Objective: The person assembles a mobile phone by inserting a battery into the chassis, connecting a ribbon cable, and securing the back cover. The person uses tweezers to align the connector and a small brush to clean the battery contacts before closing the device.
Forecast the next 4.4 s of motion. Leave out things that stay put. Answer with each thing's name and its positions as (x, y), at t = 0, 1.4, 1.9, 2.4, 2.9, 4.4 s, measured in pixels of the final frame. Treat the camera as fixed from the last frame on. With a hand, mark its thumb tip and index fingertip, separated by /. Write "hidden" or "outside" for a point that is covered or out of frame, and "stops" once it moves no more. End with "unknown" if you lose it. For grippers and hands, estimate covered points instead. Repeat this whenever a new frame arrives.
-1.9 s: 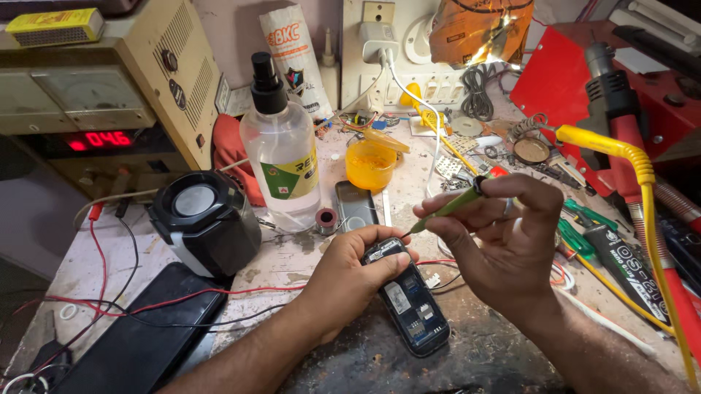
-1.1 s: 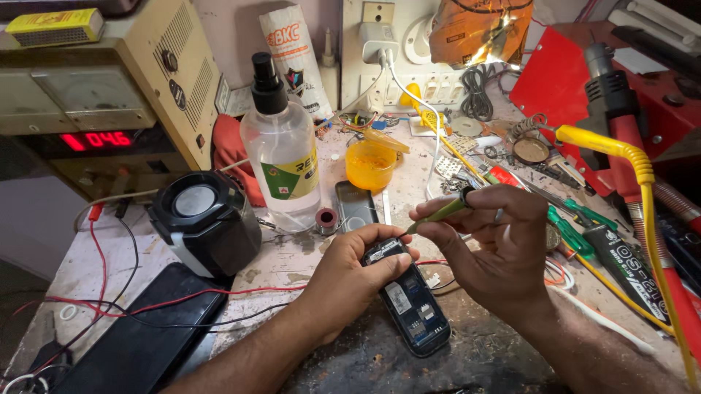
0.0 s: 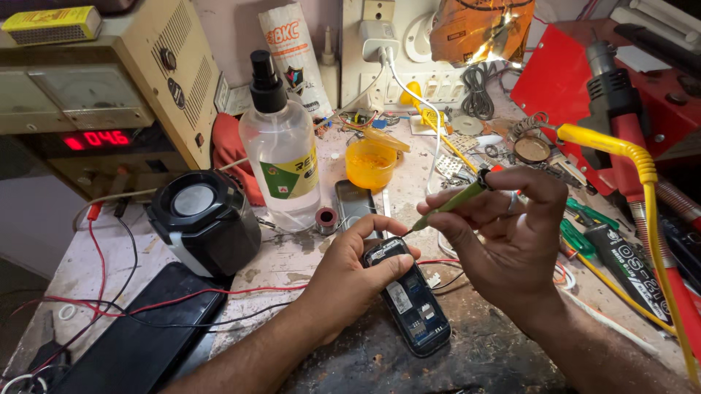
light green precision screwdriver: (449, 204) (429, 220) (428, 221) (437, 216) (439, 202) (436, 242)
round orange flux tub: (370, 163) (370, 163) (370, 163) (370, 163) (370, 163) (378, 133)
right hand: (437, 221)/(491, 180) (437, 234)/(470, 207) (413, 239)/(452, 210) (412, 237)/(443, 204) (407, 221)/(458, 169) (378, 164)/(385, 123)

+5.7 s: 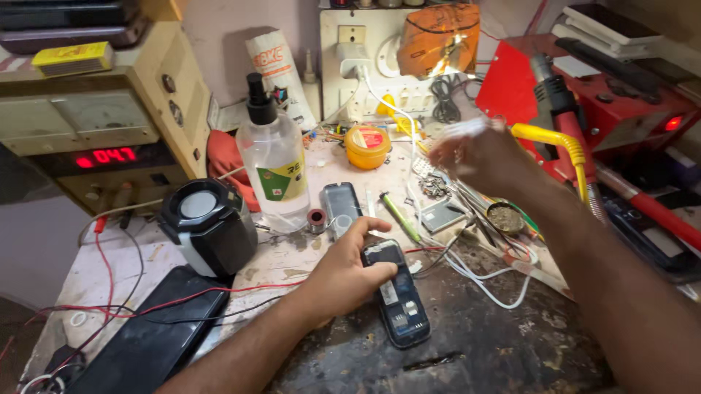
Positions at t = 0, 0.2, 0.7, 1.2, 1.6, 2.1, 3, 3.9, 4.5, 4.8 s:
black keypad mobile phone: (396, 294) (394, 282) (399, 266) (396, 271) (383, 260) (375, 254) (368, 236) (389, 224) stops
flat phone battery: (442, 216) (440, 214) (438, 201) (449, 190) (437, 203) (388, 257) (374, 245) hidden hidden hidden
left hand: (392, 268)/(391, 232) (391, 259)/(384, 224) (385, 251)/(379, 211) (383, 235)/(381, 213) (373, 228)/(378, 215) (368, 224)/(373, 211) (353, 211)/(353, 201) (379, 231)/(365, 175) (376, 232)/(358, 172) (374, 228)/(357, 171)
right hand: (433, 166)/(429, 158) (430, 236)/(421, 204) (442, 206)/(450, 193) (442, 182)/(449, 165) (432, 189)/(426, 181) (388, 254)/(382, 232) (372, 291)/(374, 221) (407, 211)/(385, 214) (410, 217)/(379, 204) (406, 231)/(377, 204)

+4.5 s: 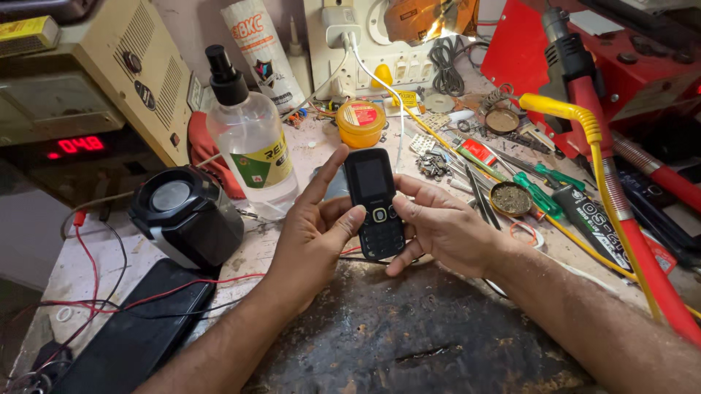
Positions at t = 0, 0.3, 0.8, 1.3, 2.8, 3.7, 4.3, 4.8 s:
black keypad mobile phone: (375, 204) (373, 204) (374, 199) (360, 199) (327, 196) (340, 193) (345, 197) (341, 189)
dark phone back cover: (332, 183) (332, 183) (332, 183) hidden (350, 171) (346, 190) (353, 192) (348, 182)
left hand: (362, 216)/(341, 150) (359, 213)/(340, 150) (359, 217)/(340, 147) (359, 219)/(335, 151) (324, 182)/(338, 175) (342, 192)/(346, 158) (353, 200)/(341, 156) (364, 210)/(335, 155)
right hand: (399, 199)/(366, 185) (393, 215)/(363, 186) (394, 214)/(368, 180) (384, 220)/(362, 180) (375, 189)/(373, 162) (358, 237)/(345, 164) (360, 246)/(348, 142) (359, 232)/(341, 149)

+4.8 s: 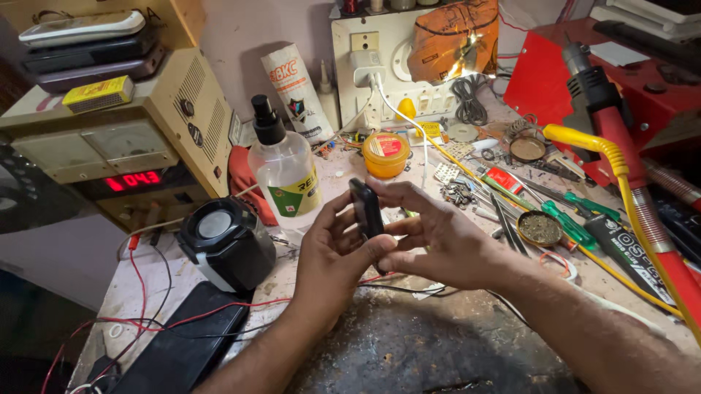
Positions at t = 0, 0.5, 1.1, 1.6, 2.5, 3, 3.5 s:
black keypad mobile phone: (368, 222) (371, 237) (374, 232) (377, 233) (407, 213) (375, 208) (383, 227)
left hand: (390, 242)/(363, 190) (399, 255)/(364, 217) (395, 257)/(365, 204) (401, 265)/(372, 206) (390, 239)/(397, 226) (372, 228)/(363, 212) (350, 213)/(361, 211)
right hand: (385, 263)/(369, 185) (391, 224)/(372, 209) (396, 211)/(378, 193) (399, 214)/(383, 193) (414, 190)/(400, 165) (388, 244)/(384, 177) (381, 268)/(375, 198)

